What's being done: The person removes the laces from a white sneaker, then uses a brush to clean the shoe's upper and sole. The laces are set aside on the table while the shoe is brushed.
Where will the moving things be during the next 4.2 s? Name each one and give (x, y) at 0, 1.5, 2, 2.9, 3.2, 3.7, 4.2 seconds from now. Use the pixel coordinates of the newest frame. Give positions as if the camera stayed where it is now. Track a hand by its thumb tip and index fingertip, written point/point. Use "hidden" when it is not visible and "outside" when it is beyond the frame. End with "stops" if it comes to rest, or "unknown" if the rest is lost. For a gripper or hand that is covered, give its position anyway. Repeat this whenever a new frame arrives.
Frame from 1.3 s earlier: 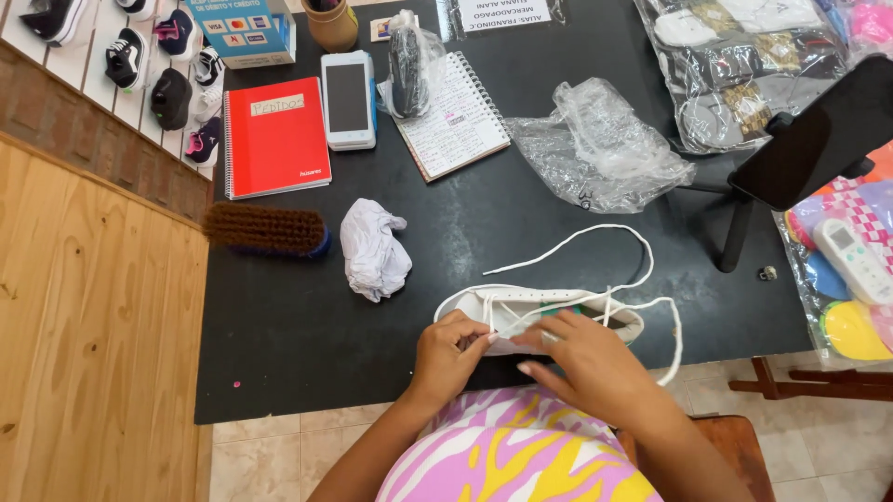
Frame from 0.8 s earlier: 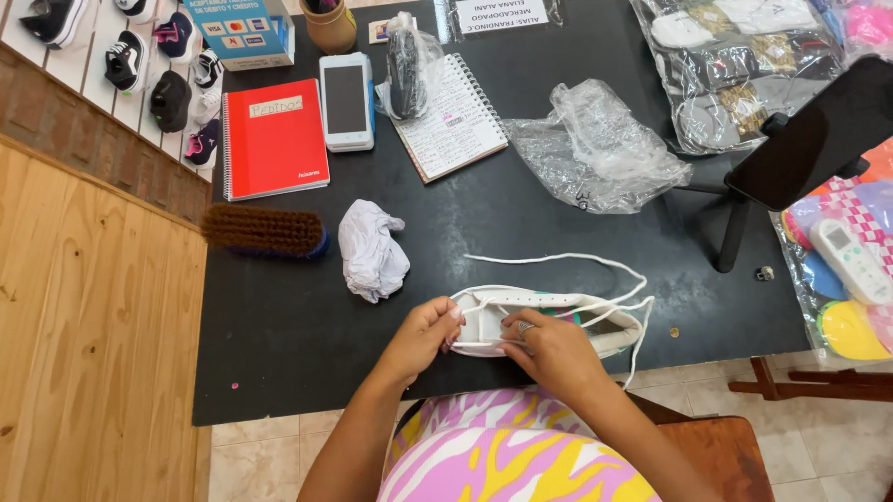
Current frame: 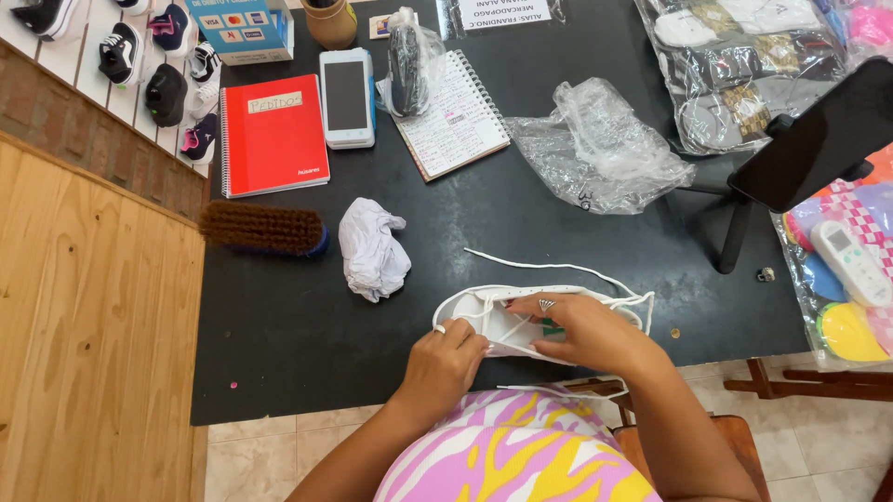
white shoelace: (500, 323) (471, 336) (489, 323) (469, 354) (478, 325) (454, 369) (470, 341)
left hand: (483, 342)/(478, 350) (411, 353)/(405, 354) (497, 361)/(480, 356) (457, 387)/(451, 357) (487, 356)/(473, 357) (420, 415)/(406, 405) (484, 378)/(465, 384)

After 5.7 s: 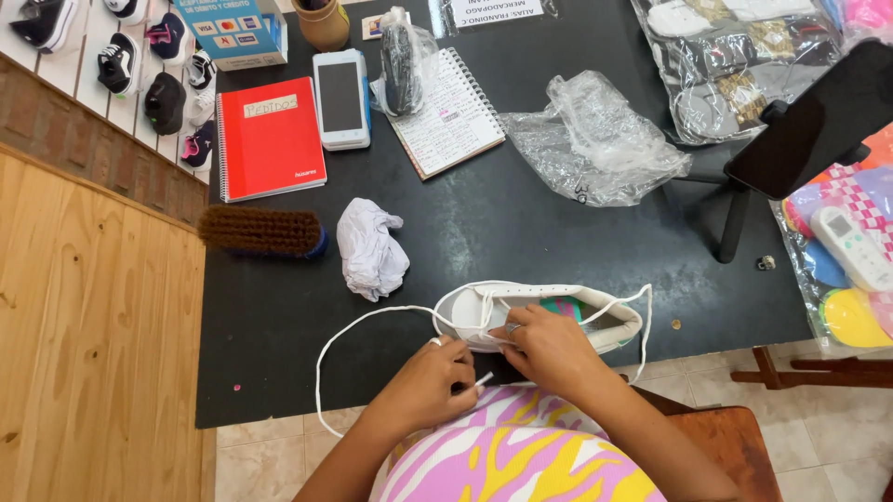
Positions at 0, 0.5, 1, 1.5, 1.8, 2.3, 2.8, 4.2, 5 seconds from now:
white shoelace: (440, 318) (400, 311) (483, 313) (489, 310) (483, 312) (456, 311) (482, 312) (409, 308) (463, 342)
left hand: (478, 389)/(468, 388) (498, 302)/(482, 290) (491, 293)/(483, 295) (496, 292)/(468, 293) (492, 291)/(485, 294) (439, 284)/(425, 281) (479, 285)/(476, 284) (483, 281)/(477, 289) (479, 298)/(476, 286)
right hand: (499, 344)/(506, 339) (520, 321)/(524, 317) (519, 331)/(532, 311) (520, 339)/(526, 307) stops

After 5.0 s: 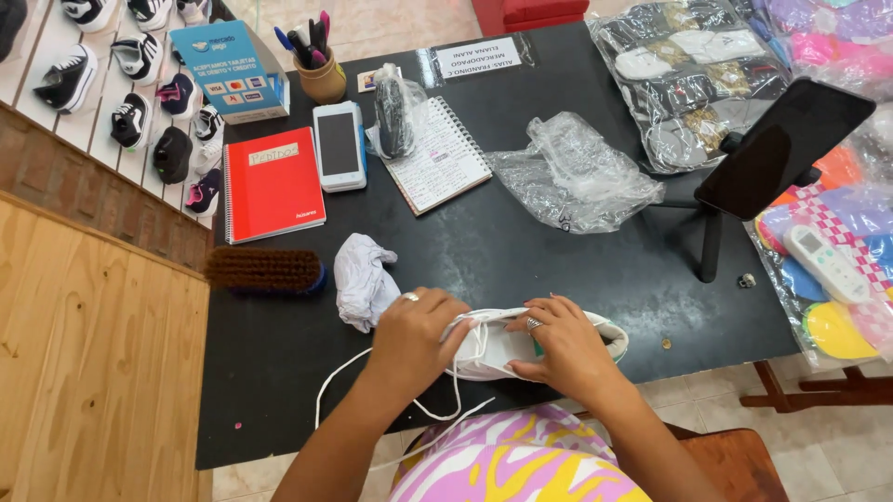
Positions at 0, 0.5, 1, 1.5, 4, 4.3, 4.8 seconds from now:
white sneaker: (525, 343) (525, 341) (525, 340) (525, 344) (505, 350) (499, 355) (526, 344)
white shoelace: (455, 365) (395, 347) (427, 306) (380, 341) (379, 383) (592, 296) (582, 305)
left hand: (469, 322)/(465, 311) (482, 313)/(475, 316) (394, 276)/(389, 280) (473, 321)/(474, 290) outside (304, 365)/(338, 371) (481, 344)/(473, 345)
right hand: (511, 363)/(512, 331) (512, 363)/(512, 330) (510, 362)/(513, 335) (500, 327)/(506, 321) (463, 333)/(444, 314) (644, 258)/(646, 247) (597, 255)/(574, 235)

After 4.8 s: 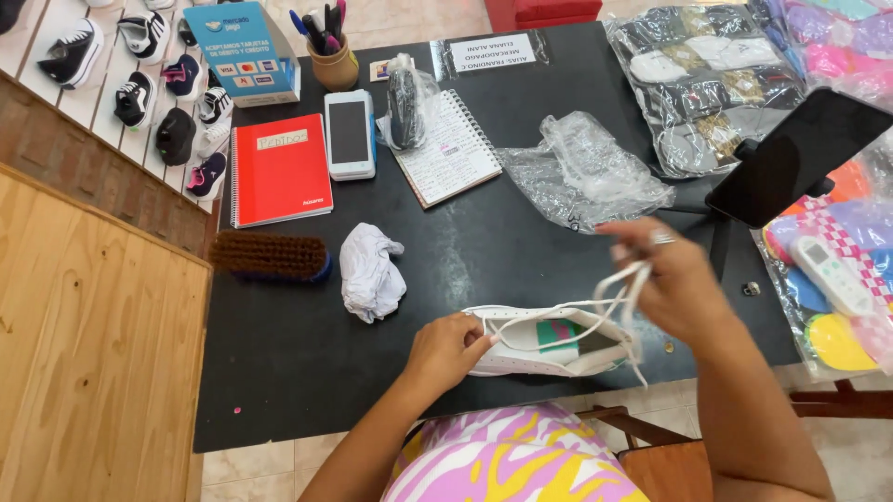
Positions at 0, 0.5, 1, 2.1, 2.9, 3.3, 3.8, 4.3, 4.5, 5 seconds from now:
white sneaker: (537, 342) (528, 339) (513, 340) (508, 344) (528, 327) (527, 327) (527, 326) (540, 325) (539, 325) (526, 325)
white shoelace: (597, 304) (493, 328) (480, 320) (501, 311) (517, 307) (520, 309) (487, 322) (430, 312) (450, 347) (463, 332)
left hand: (491, 340)/(482, 340) (472, 327)/(473, 342) (423, 305)/(421, 327) (445, 363)/(454, 356) (409, 331)/(402, 317) (470, 348)/(465, 359) (438, 405)/(420, 385) (478, 361)/(460, 368) (451, 363)/(437, 371) (419, 402)/(409, 372)
right hand: (616, 255)/(594, 234) (508, 347)/(518, 336) (509, 337)/(516, 337) (576, 350)/(587, 364) (595, 327)/(603, 323) (593, 326)/(590, 315) (602, 323)/(592, 324) (505, 375)/(501, 326) (505, 386)/(513, 337) (567, 314)/(570, 299)

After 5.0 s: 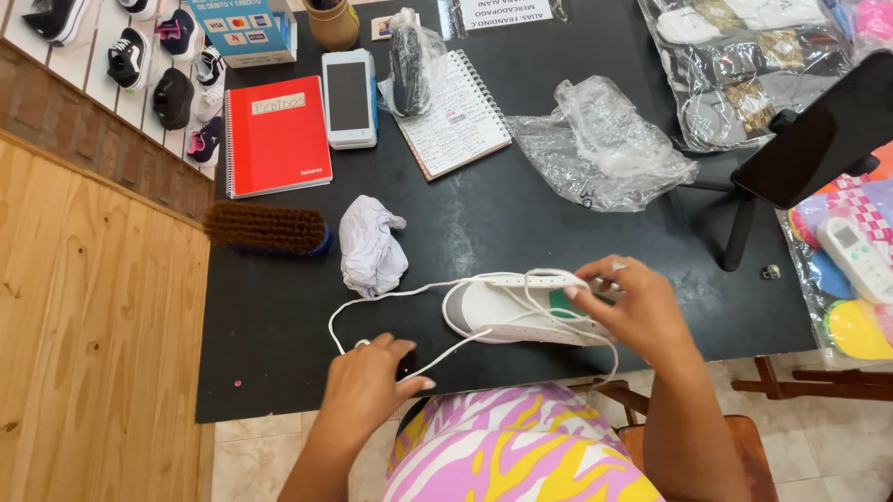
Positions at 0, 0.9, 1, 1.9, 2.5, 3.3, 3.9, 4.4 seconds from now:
white shoelace: (467, 314) (394, 297) (393, 296) (404, 294) (410, 295) (388, 296) (389, 296) (366, 301)
left hand: (421, 384)/(411, 353) (488, 340)/(479, 337) (488, 339)/(479, 338) (489, 337)/(480, 341) (446, 385)/(427, 345) (485, 377)/(458, 361) (453, 377)/(448, 382) (483, 282)/(475, 281)
right hand: (577, 298)/(581, 282) (522, 317)/(527, 313) (519, 313)/(522, 308) (504, 351)/(511, 317) (498, 341)/(513, 331) (497, 335)/(513, 330) (502, 334)/(512, 328) (527, 313)/(541, 312)

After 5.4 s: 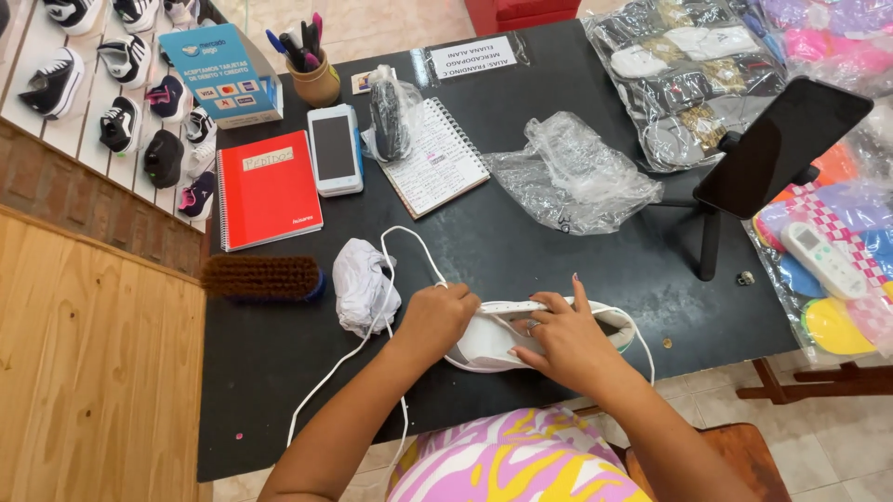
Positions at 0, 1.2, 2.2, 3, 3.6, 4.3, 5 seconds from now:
white shoelace: (412, 265) (390, 285) (354, 354) (381, 350) (377, 352) (361, 255) (447, 251)
crumpled white paper wad: (364, 286) (364, 286) (364, 286) (364, 286) (364, 286) (364, 286) (346, 334)
left hand: (471, 304)/(468, 312) (352, 248)/(350, 254) (471, 315)/(479, 311) (345, 334)/(347, 332) (381, 383)/(379, 373) (338, 235)/(341, 242) (347, 355)/(346, 320)
right hand: (513, 351)/(527, 335) (513, 356)/(527, 342) (490, 322)/(499, 322) (487, 313)/(499, 316) (519, 319)/(516, 319) (553, 361)/(562, 321) (552, 357)/(564, 331)

